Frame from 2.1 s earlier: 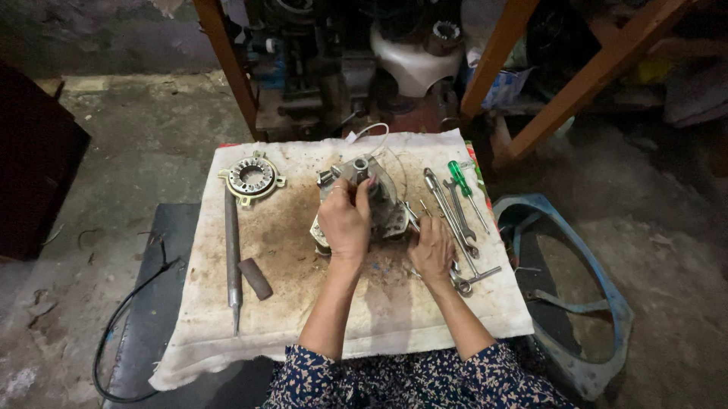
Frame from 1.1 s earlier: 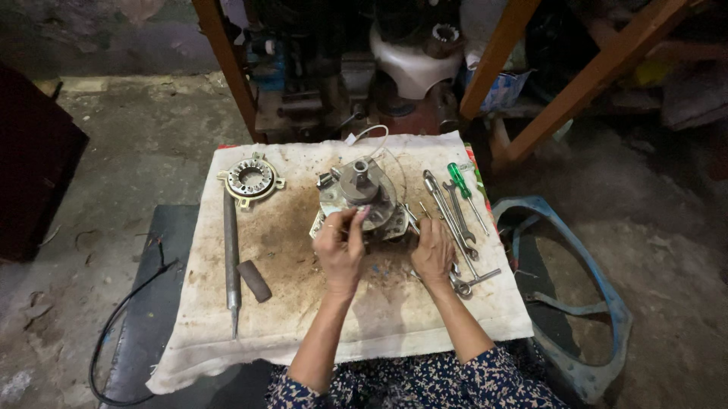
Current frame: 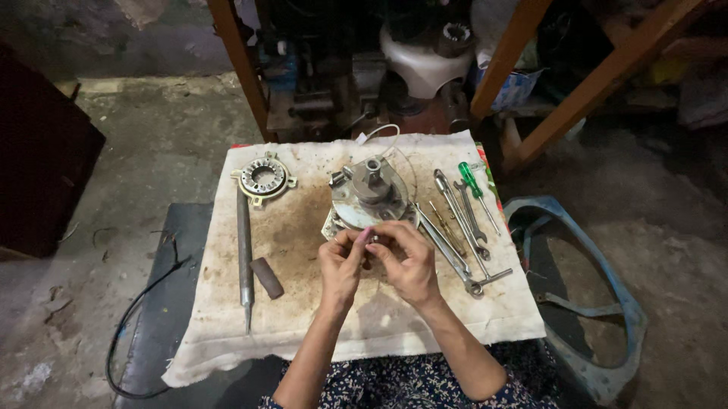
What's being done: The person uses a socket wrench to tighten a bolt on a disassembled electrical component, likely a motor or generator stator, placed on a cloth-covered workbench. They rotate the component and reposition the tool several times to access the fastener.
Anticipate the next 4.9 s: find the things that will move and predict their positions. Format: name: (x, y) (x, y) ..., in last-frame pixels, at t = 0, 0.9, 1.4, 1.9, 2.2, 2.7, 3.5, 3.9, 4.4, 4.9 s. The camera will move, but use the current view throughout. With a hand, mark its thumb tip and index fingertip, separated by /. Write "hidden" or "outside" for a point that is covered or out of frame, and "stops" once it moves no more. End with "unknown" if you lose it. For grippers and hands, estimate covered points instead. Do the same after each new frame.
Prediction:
small metal bolt: (373, 239) (376, 186) (375, 183) (376, 184) stops
left hand: (365, 233)/(368, 244) (319, 222)/(313, 221) stops
right hand: (371, 245)/(376, 228) (373, 188)/(383, 186) (371, 183)/(382, 184) (373, 182)/(378, 185) (372, 183)/(382, 188) (375, 175)/(382, 195) (369, 181)/(377, 207) (374, 186)/(380, 193) stops

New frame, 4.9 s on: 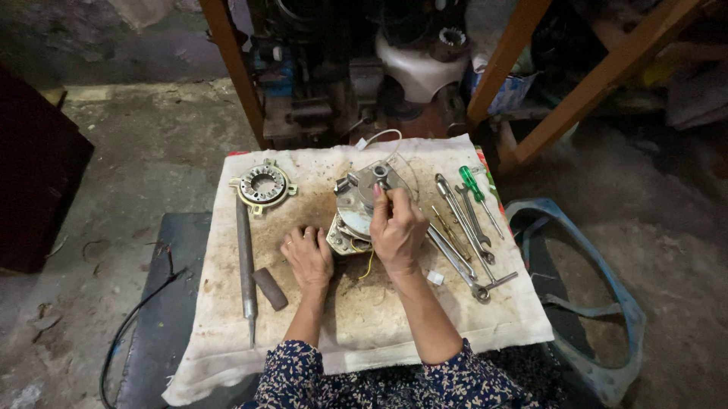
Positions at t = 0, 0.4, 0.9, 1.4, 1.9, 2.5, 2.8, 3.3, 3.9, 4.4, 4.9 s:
long silver offset ring wrench: (453, 251) (453, 251) (453, 251) (453, 251) (460, 257) (459, 254) (483, 236) (467, 208) (421, 246) (460, 220) (471, 202)
right hand: (378, 189)/(382, 202) (377, 190)/(384, 201) (380, 187)/(381, 205) (441, 207)/(449, 214) (440, 235)/(442, 226) (441, 240)/(440, 235) (452, 208)/(452, 206) (412, 199)/(422, 194) (403, 220)/(403, 226) (412, 208)/(410, 197) (416, 202)/(412, 195)

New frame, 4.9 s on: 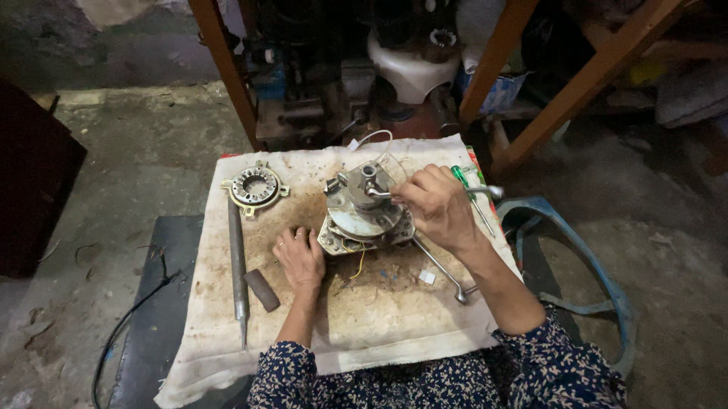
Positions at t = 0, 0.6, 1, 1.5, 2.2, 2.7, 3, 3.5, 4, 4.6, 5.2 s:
long silver offset ring wrench: (436, 193) (401, 230) (403, 229) (405, 225) (405, 227) (431, 199) (432, 183) (435, 192) (437, 176) (405, 223) (405, 222)
right hand: (402, 200)/(397, 194) (388, 210)/(389, 202) (385, 212)/(388, 207) (385, 207)/(386, 204) (393, 212)/(385, 212) (409, 201)/(401, 196) (402, 198)/(399, 191) (411, 204)/(403, 198) (413, 196)/(408, 195) (392, 206)/(390, 202) (389, 205)/(389, 205)

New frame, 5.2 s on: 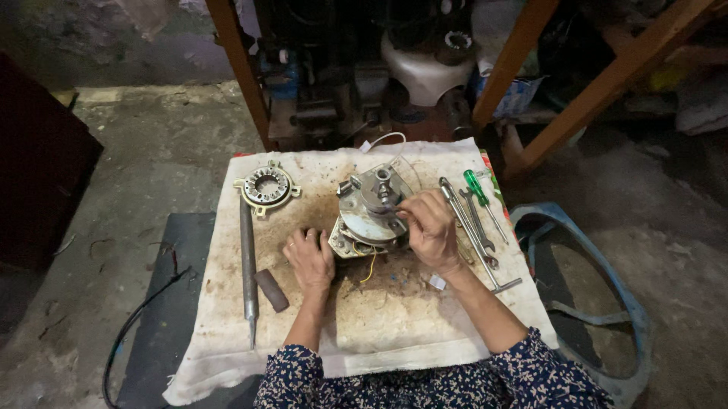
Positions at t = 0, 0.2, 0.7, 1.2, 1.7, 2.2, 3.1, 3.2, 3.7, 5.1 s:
long silver offset ring wrench: (417, 225) (417, 232) (447, 201) (451, 196) (420, 224) (434, 223) (451, 197) (450, 196) (450, 195) (435, 215)
right hand: (399, 207)/(399, 206) (405, 219)/(399, 218) (424, 205)/(419, 198) (414, 205)/(423, 202) (404, 214)/(404, 211) (429, 218)/(411, 206) (419, 207)/(420, 203) (413, 206)/(418, 201) (409, 204)/(418, 202) (432, 215)/(415, 204)

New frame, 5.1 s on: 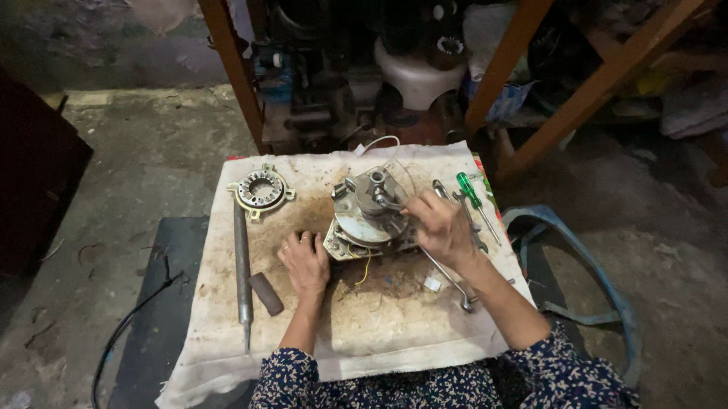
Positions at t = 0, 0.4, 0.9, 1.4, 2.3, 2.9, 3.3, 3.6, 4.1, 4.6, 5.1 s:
long silver offset ring wrench: (430, 218) (439, 197) (446, 188) (400, 235) (433, 211) (439, 207) (439, 200) (409, 225) (426, 224) (437, 205) (431, 212)
right hand: (427, 218)/(410, 207) (408, 205)/(414, 202) (421, 202)/(419, 201) (390, 222)/(388, 231) (413, 211)/(412, 205) (408, 207)/(413, 205) (409, 203)/(418, 205) (398, 212)/(395, 217) (414, 217)/(401, 211) (405, 208)/(413, 202) (404, 209)/(404, 210)

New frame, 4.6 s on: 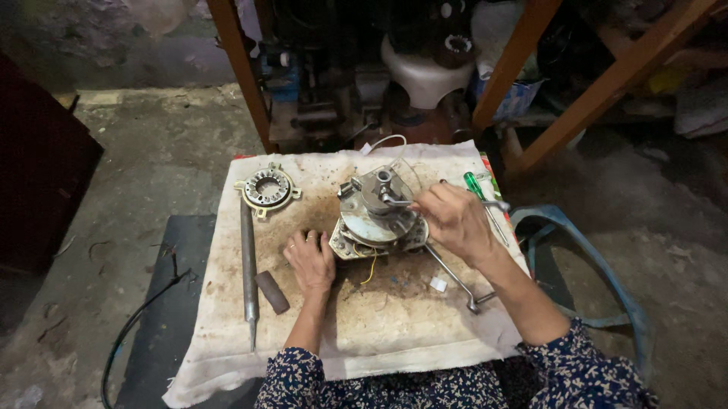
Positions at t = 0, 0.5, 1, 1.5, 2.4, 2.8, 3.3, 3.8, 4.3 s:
long silver offset ring wrench: (445, 204) (438, 211) (421, 233) (443, 206) (418, 226) (427, 237) (444, 207) (451, 193) (418, 228)
right hand: (412, 208)/(420, 202) (412, 209)/(411, 210) (415, 229)/(401, 221) (413, 208)/(420, 203) (402, 214)/(401, 220) (417, 225)/(407, 219) (418, 208)/(421, 204) (413, 203)/(426, 202) (408, 213)/(401, 216)

